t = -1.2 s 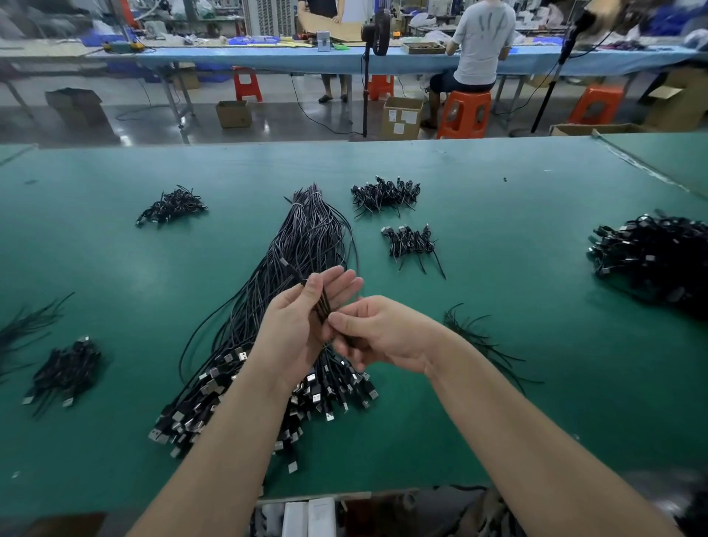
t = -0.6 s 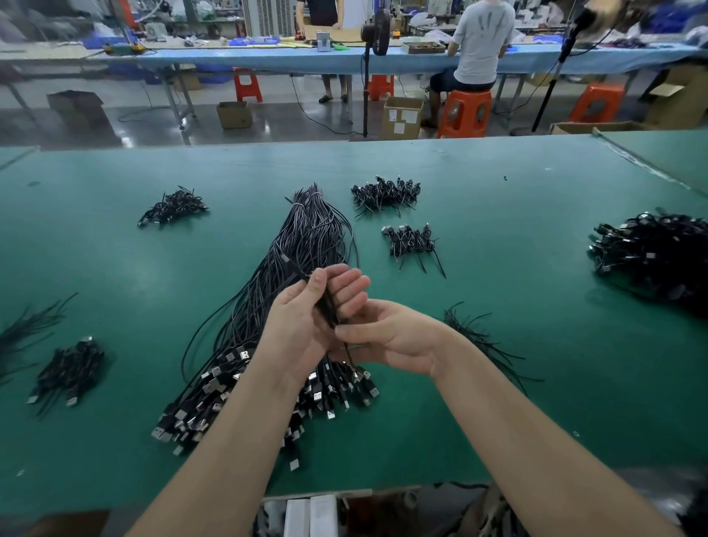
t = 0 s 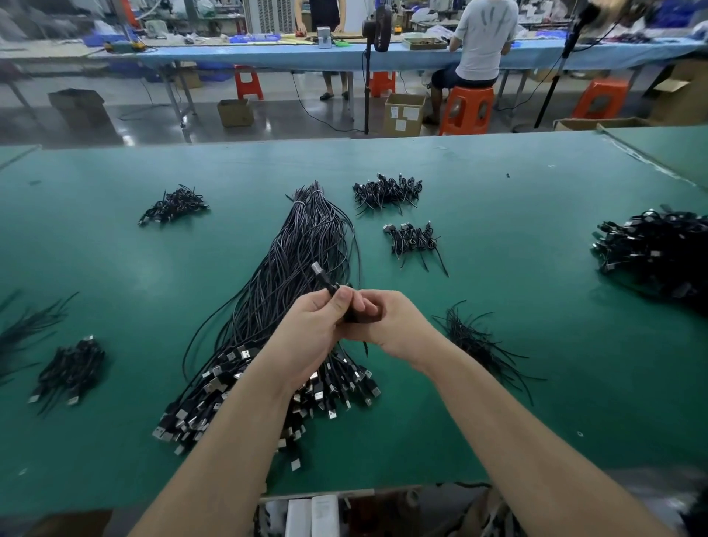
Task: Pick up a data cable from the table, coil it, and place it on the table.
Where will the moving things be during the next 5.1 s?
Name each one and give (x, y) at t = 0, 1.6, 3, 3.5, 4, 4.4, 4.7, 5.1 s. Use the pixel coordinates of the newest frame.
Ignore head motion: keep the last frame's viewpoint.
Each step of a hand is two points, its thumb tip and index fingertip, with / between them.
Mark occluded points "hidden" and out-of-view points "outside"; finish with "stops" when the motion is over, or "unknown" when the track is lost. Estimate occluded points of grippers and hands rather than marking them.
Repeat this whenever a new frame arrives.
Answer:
black USB data cable: (344, 308) (338, 311) hidden hidden (390, 315) stops
left hand: (348, 288)/(362, 309) (354, 296)/(346, 321) (428, 326)/(434, 326) (434, 323)/(440, 329) (363, 287)/(363, 276) (377, 323)/(387, 323) (378, 328)/(390, 325) (384, 326)/(392, 325)
right hand: (338, 331)/(337, 313) (361, 341)/(353, 340) unknown

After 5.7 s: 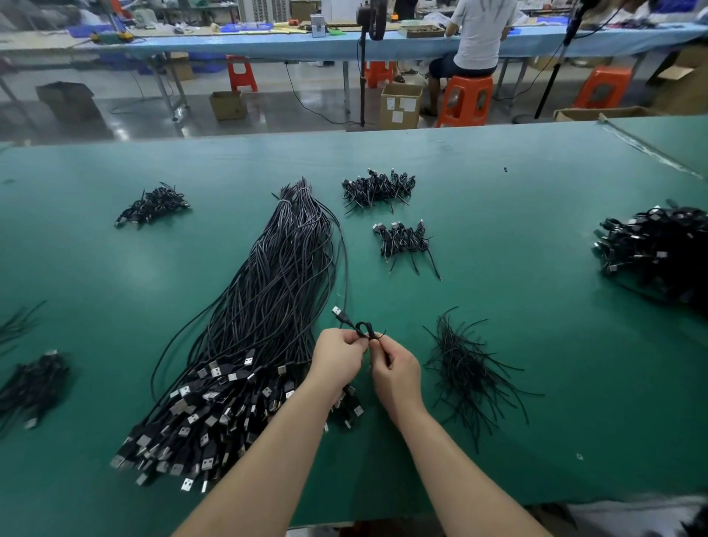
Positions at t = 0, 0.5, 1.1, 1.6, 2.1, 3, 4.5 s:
black USB data cable: (366, 331) (366, 333) (366, 338) (369, 345) (365, 348) (349, 324) (369, 322)
black twist tie: (375, 337) (378, 337) (376, 334) (374, 336) (366, 343) hidden (354, 316)
left hand: (362, 339)/(371, 350) (363, 343)/(365, 352) (358, 350)/(355, 339) (366, 355)/(366, 349) (362, 338)/(360, 342) (351, 338)/(353, 336) (343, 317)/(345, 322)
right hand: (373, 343)/(361, 346) (374, 342)/(364, 353) (369, 343)/(371, 364) (371, 343)/(366, 363) (369, 356)/(356, 363) (362, 341)/(357, 321) (355, 308)/(350, 316)

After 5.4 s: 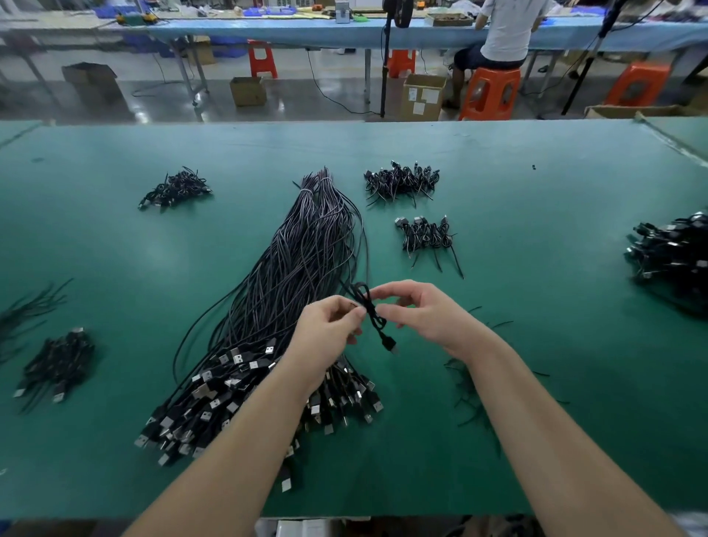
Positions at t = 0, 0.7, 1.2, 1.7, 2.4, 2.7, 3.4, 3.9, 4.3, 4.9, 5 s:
black USB data cable: (372, 309) (372, 300) (373, 305) (379, 309) (372, 306) (376, 304) (380, 315) (362, 299) (385, 310) (366, 299) (369, 303)
right hand: (376, 307)/(366, 299) (378, 314)/(362, 306) (373, 306)/(364, 301) (372, 299)/(373, 299) (366, 296)/(366, 295) (374, 294)/(360, 295) (367, 297)/(367, 294) (361, 310)/(357, 296) (365, 298)/(370, 301) stops

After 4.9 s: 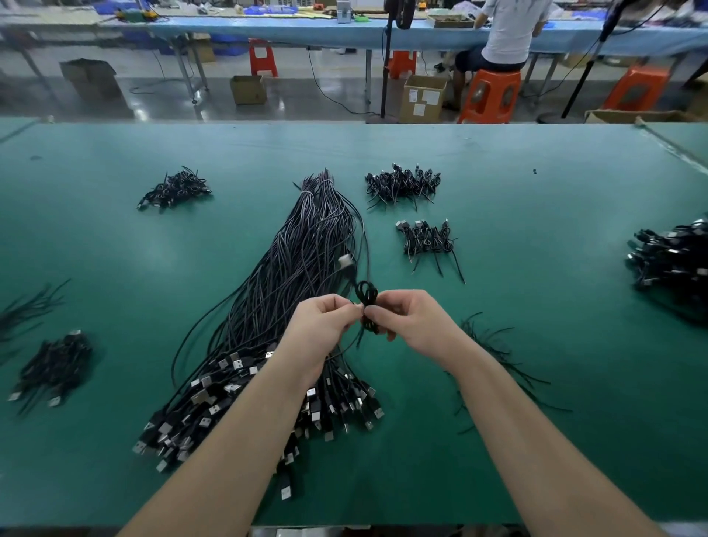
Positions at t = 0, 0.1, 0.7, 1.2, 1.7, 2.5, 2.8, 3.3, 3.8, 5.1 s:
black USB data cable: (368, 306) (371, 310) (365, 302) (388, 315) (370, 304) (381, 301) (371, 282) (390, 241) (403, 236) (398, 241)
black twist tie: (364, 307) (365, 307) (358, 303) (374, 309) (366, 303) (375, 300) (370, 282) hidden hidden hidden
left hand: (361, 308)/(356, 319) (362, 308)/(355, 320) (355, 305)/(353, 318) (366, 312)/(363, 319) (362, 304)/(357, 316) (367, 324)/(371, 335) (359, 299)/(362, 306) (382, 257)/(383, 262) (394, 251)/(392, 255) (311, 317)/(292, 289)
right hand: (366, 310)/(360, 312) (365, 307)/(365, 307) (365, 310)/(356, 297) (373, 308)/(375, 305) (368, 305)/(366, 316) (379, 293)/(372, 306) (386, 325)/(399, 314) (389, 340)/(401, 326) (392, 333)/(399, 321) (334, 322)/(337, 341)

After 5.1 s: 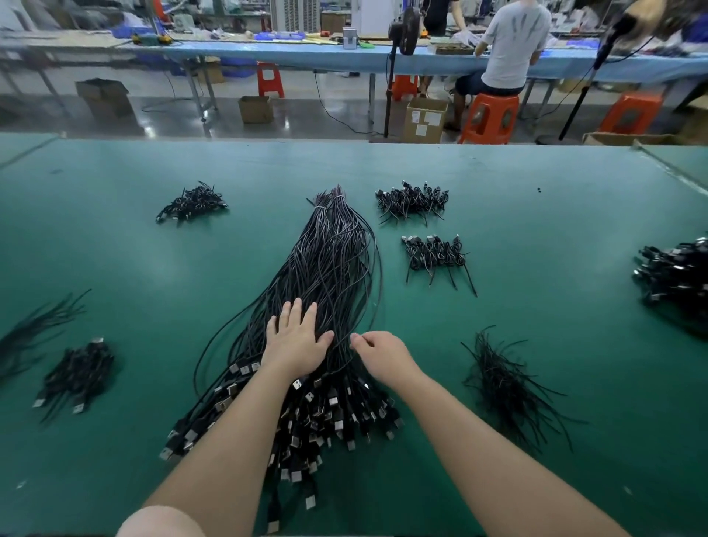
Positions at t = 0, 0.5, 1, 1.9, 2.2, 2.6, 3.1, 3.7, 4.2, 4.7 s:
black USB data cable: (378, 290) (377, 307) (379, 316) (397, 249) (392, 269) (409, 338) (408, 320) (394, 310) (394, 361) (362, 324)
left hand: (329, 328)/(310, 300) (327, 326)/(310, 301) (371, 300)/(383, 288) (269, 327)/(273, 309) (302, 305)/(328, 244) (443, 271)/(447, 256) (394, 237)/(418, 253) (370, 226)/(402, 247) (391, 325)/(408, 352) (353, 295)/(381, 297)
right hand: (354, 332)/(354, 352) (387, 352)/(374, 342) (382, 321)/(367, 327) (501, 247)/(476, 245) (468, 262)/(451, 253) (424, 278)/(405, 276) (402, 277)/(393, 295) (387, 303)/(389, 327) (387, 295)/(401, 321) (365, 310)/(373, 339)

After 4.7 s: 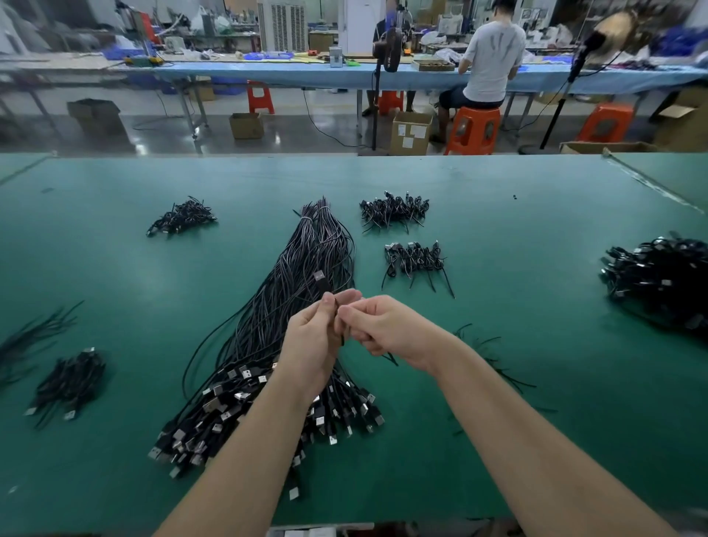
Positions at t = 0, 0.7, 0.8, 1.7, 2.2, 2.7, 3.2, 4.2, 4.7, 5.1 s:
black USB data cable: (337, 322) (338, 320) (337, 319) (343, 342) (327, 316) (326, 309) (312, 314) (352, 303) (353, 297) (348, 303)
left hand: (329, 296)/(356, 297) (324, 283)/(344, 278) (323, 284)/(342, 276) (344, 335)/(361, 345) (319, 294)/(340, 293) (310, 283)/(329, 280) (301, 279)/(319, 277) (353, 291)/(372, 292) (351, 299)/(367, 295) (347, 292)/(367, 299)
right hand: (340, 309)/(346, 334) (341, 333)/(340, 362) (342, 331)/(337, 358) (344, 303)/(351, 326) (333, 308)/(348, 333) (340, 323)/(352, 343) (353, 325)/(363, 347) (360, 270)/(361, 291) (370, 264)/(367, 281) (358, 278)/(356, 302)

